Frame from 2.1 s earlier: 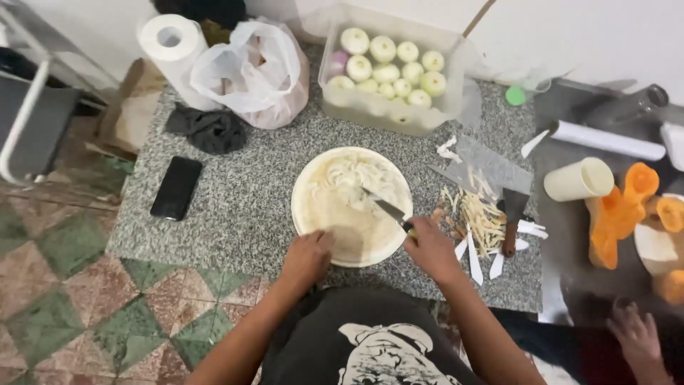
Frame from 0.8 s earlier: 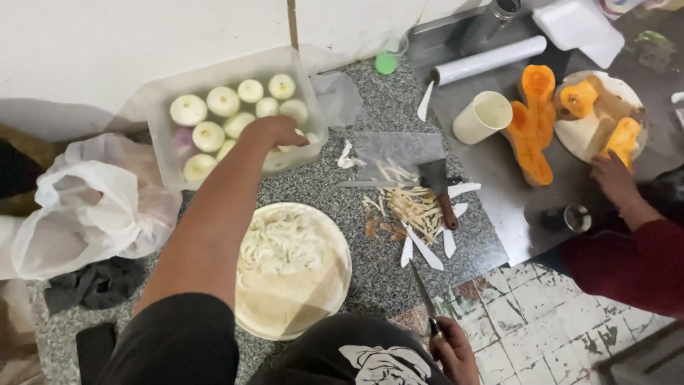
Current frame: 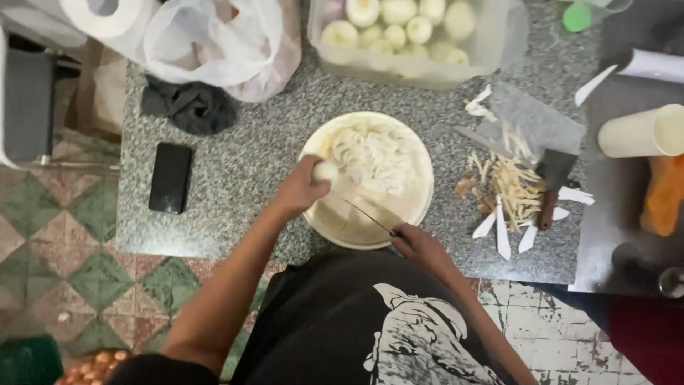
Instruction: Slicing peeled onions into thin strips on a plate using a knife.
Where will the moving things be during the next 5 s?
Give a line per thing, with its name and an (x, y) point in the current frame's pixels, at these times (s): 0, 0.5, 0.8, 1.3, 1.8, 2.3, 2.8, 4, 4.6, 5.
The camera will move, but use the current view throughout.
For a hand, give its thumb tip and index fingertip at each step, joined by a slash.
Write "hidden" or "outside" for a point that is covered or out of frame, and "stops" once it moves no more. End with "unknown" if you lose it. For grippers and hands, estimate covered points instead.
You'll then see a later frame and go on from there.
kitchen knife: (372, 218) (373, 197) (386, 225) (375, 230) (367, 225) (367, 226) (368, 236) (383, 227) stops
small peeled white onion: (325, 172) (342, 195) (348, 201) (352, 209) (352, 206) (353, 210) (354, 205) (364, 212) stops
left hand: (331, 184)/(323, 159) (344, 196)/(339, 181) (350, 213)/(343, 186) (350, 223)/(359, 195) (348, 227)/(355, 199) (350, 228)/(357, 199) (323, 205)/(313, 190) (365, 221)/(362, 208) stops
right hand: (389, 239)/(392, 230) (381, 219)/(383, 213) (395, 250)/(398, 242) (390, 247)/(391, 239) (382, 246)/(387, 235) (378, 242)/(381, 235) (375, 264)/(384, 253) (397, 254)/(391, 229) (393, 256)/(388, 231) (391, 254)/(387, 231)

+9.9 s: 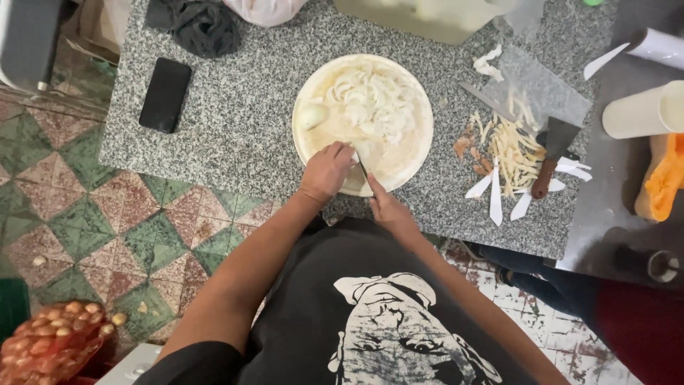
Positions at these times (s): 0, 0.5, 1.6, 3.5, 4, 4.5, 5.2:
kitchen knife: (363, 169) (362, 166) (384, 194) hidden hidden (380, 175) (384, 179)
left hand: (357, 161)/(351, 152) (356, 161)/(351, 154) (367, 154)/(372, 152) unknown
right hand: (374, 200)/(371, 172) (373, 202)/(370, 173) (402, 231)/(397, 204) unknown

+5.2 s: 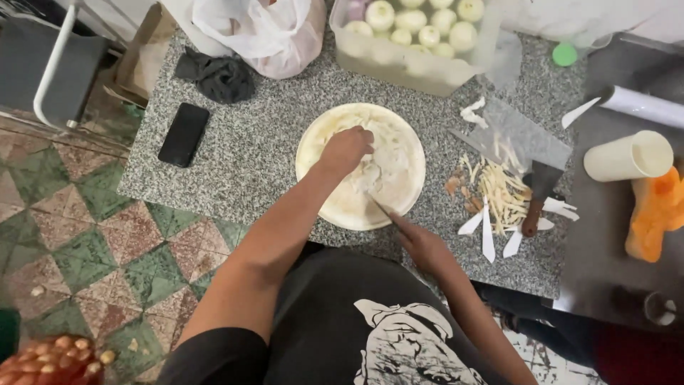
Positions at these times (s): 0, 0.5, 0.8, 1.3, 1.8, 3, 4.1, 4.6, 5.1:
kitchen knife: (383, 209) (397, 209) (402, 220) (385, 220) (373, 212) (365, 193) (371, 202) stops
left hand: (371, 151)/(369, 146) (378, 167)/(379, 159) (379, 161)/(377, 164) (360, 144)/(363, 141) (342, 172)/(344, 159) (356, 195)/(347, 182) stops
right hand: (400, 234)/(394, 210) (407, 238)/(406, 215) (412, 248)/(409, 224) (401, 244)/(395, 221) (388, 232)/(382, 211) (375, 220)/(374, 198) (382, 228)/(378, 209) stops

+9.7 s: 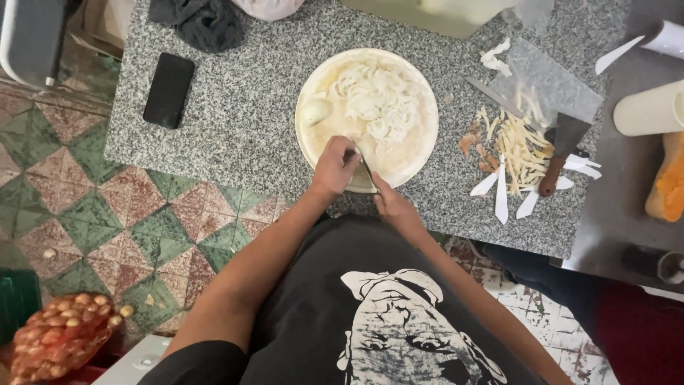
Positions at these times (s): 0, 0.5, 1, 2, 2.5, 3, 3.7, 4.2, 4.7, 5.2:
kitchen knife: (367, 167) (370, 169) (362, 160) (382, 174) (374, 170) (369, 164) (385, 180) (391, 189) (395, 187) (398, 188)
left hand: (359, 154)/(354, 148) (359, 156)/(353, 147) (359, 157)/(352, 148) (358, 161)/(357, 154) (360, 163)/(354, 157) (360, 163)/(353, 158) (355, 148)/(356, 145) (368, 152)/(382, 142) (368, 134)/(370, 133) (370, 139)/(369, 139)
right hand: (377, 196)/(373, 170) (381, 201)/(378, 174) (373, 192)/(370, 166) (406, 211)/(399, 186) (397, 195)/(386, 172) (389, 188)/(375, 167) (408, 210)/(397, 187) (413, 221)/(406, 198) (418, 220)/(412, 194) (419, 220)/(412, 195)

